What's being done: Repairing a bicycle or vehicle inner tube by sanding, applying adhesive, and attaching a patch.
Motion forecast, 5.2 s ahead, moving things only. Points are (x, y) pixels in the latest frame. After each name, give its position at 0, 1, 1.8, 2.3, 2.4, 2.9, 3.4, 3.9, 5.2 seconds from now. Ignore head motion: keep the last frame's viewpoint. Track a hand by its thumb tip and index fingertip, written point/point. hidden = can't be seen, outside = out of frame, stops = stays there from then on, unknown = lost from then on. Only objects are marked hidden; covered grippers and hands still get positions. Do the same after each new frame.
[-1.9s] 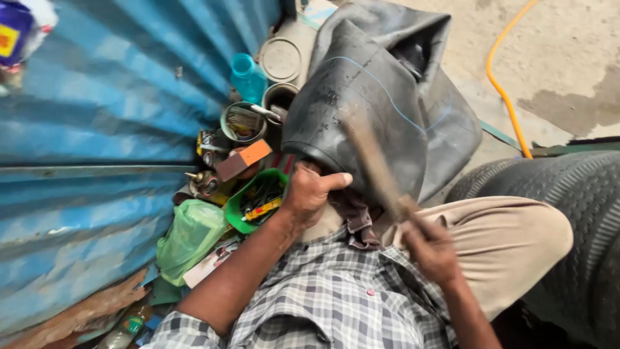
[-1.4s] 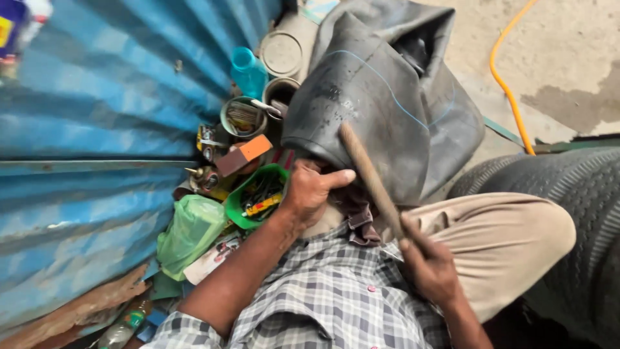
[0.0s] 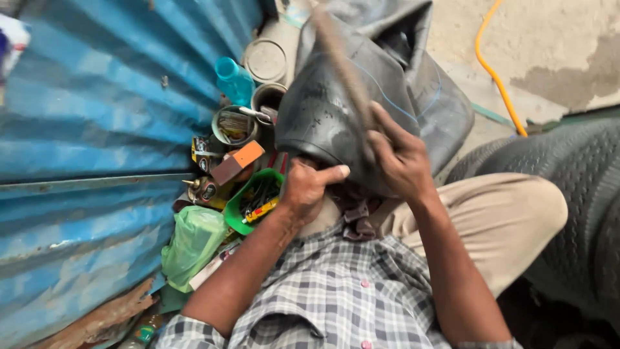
long rusty metal rasp: (344, 73) (290, 93) (375, 158) (394, 110) (363, 175) (362, 165) (370, 165) (362, 172) (299, 95)
left hand: (347, 173)/(340, 145) (341, 168)/(343, 163) (337, 167)/(334, 171) (336, 167)/(333, 167) (335, 167)/(334, 166) (338, 168)/(336, 164) (342, 173)/(341, 163) (340, 173)/(340, 165) (340, 171)/(342, 154)
right hand: (373, 135)/(379, 106) (355, 158)/(351, 128) (414, 217)/(409, 195) (417, 194)/(414, 168) (406, 215)/(403, 190) (410, 208)/(410, 184) (404, 219)/(400, 194) (406, 214)/(404, 189) (353, 148)/(350, 119)

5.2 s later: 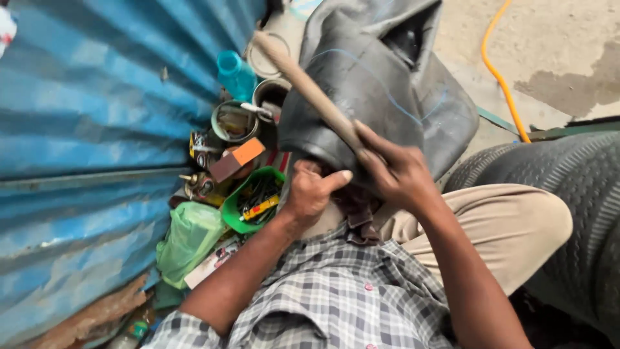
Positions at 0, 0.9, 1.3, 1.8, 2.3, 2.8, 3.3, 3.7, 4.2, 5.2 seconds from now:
long rusty metal rasp: (310, 92) (393, 136) (361, 178) (357, 163) (359, 154) (377, 132) (393, 117) (292, 78) (317, 65) (334, 136)
left hand: (349, 175)/(352, 158) (344, 161)/(341, 147) (340, 175)/(336, 142) (338, 175)/(334, 146) (336, 176)/(330, 144) (339, 179)/(338, 149) (342, 182)/(339, 145) (341, 181)/(341, 144) (341, 180)/(342, 151) (342, 178)/(342, 168)
right hand: (363, 152)/(363, 121) (413, 198)/(416, 174) (393, 227)/(392, 203) (393, 219)/(389, 193) (405, 199)/(401, 172) (420, 188)/(416, 160) (427, 181)/(424, 155) (364, 139)/(358, 110) (370, 147)/(372, 119) (373, 195)/(373, 168)

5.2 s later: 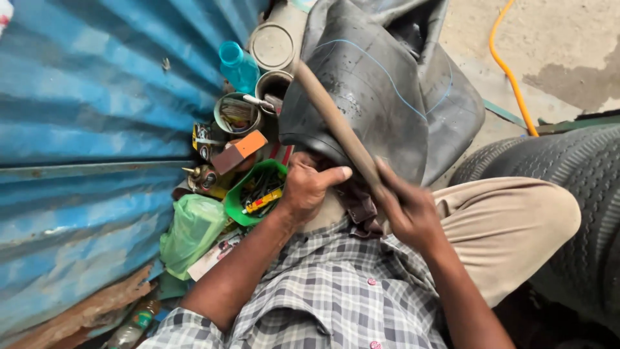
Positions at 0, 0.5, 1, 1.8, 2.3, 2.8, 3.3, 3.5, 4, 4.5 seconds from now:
long rusty metal rasp: (340, 129) (346, 134) (373, 186) (288, 82) (321, 109) (343, 98) (376, 105) (401, 135) (416, 200) (387, 243)
left hand: (347, 173)/(348, 162) (345, 174)/(348, 165) (349, 176)/(352, 164) (349, 175)/(351, 164) (350, 173)/(353, 169) (352, 175)/(354, 168) (353, 177)/(356, 157) (351, 177)/(352, 154) (298, 138)/(318, 141) (256, 172)/(253, 167)
right hand: (379, 190)/(379, 162) (385, 200)/(384, 171) (406, 242)/(405, 216) (358, 150)/(359, 116) (373, 164)/(372, 132) (388, 163)/(388, 133) (404, 177)/(409, 150) (416, 204)/(420, 177) (452, 254)/(453, 231) (434, 252)/(433, 230)

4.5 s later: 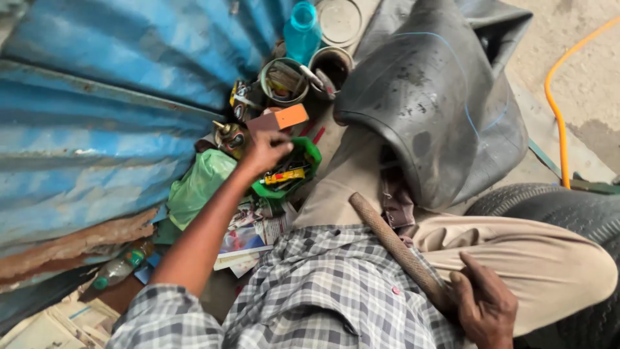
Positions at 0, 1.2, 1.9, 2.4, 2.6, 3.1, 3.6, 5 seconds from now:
yellow adhesive tube: (285, 175) (300, 161) (294, 184) (295, 162) (295, 169) (278, 168) (299, 142) (505, 230)
left hand: (290, 148)/(287, 142) (296, 169)/(299, 159) (285, 194)/(296, 184) (287, 174)/(288, 157) (289, 176)/(285, 161) (286, 181)/(279, 164) (324, 156)/(341, 125) (281, 180)/(278, 170)
right hand: (454, 276)/(460, 255) (469, 262)/(477, 244) (468, 256)/(476, 239) (466, 255)/(474, 239) (467, 252)/(477, 237) (465, 251)/(476, 236) (351, 200)/(362, 151) (488, 229)/(491, 219)

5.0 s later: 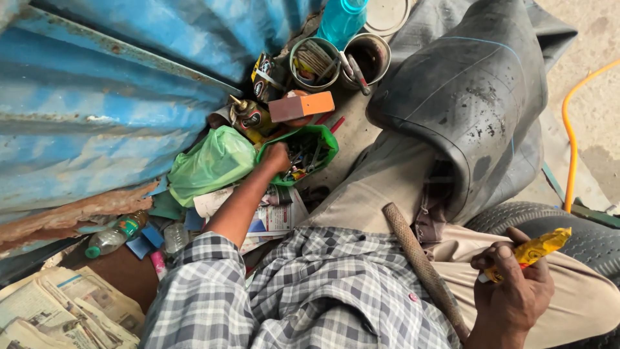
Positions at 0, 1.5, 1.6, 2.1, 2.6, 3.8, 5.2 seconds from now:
yellow adhesive tube: (528, 253) (516, 245) (514, 245) (510, 245) (501, 244) (555, 242) (547, 220)
small white tube cap: (482, 277) (476, 271) (476, 271) (474, 270) (466, 269) hidden (489, 222)
left hand: (287, 163)/(286, 153) (289, 157)/(290, 150) (289, 154)/(287, 146) (283, 150)/(282, 144) (296, 145)/(294, 148) (413, 166)/(420, 182) (393, 104)/(394, 121)
right hand: (506, 249)/(510, 239) (494, 243)/(498, 231) (494, 242)/(499, 233) (490, 241)/(494, 231) (482, 238)/(486, 228) (529, 245)/(543, 221) (548, 226)/(594, 200)

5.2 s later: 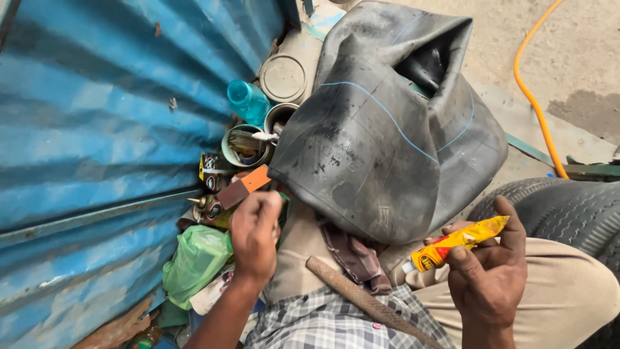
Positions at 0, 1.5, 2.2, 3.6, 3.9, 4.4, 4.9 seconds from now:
yellow adhesive tube: (458, 243) (406, 217) (403, 208) (402, 208) stops
small white tube cap: (407, 267) (347, 222) (348, 208) (326, 207) stops
left hand: (267, 196)/(279, 207) (342, 233)/(339, 216) (346, 232)/(340, 197) (323, 215)/(319, 199) stops
right hand: (459, 252)/(495, 204) (430, 217)/(433, 193) (428, 208)/(428, 188) (414, 210)/(428, 187) (410, 209)/(425, 189) stops

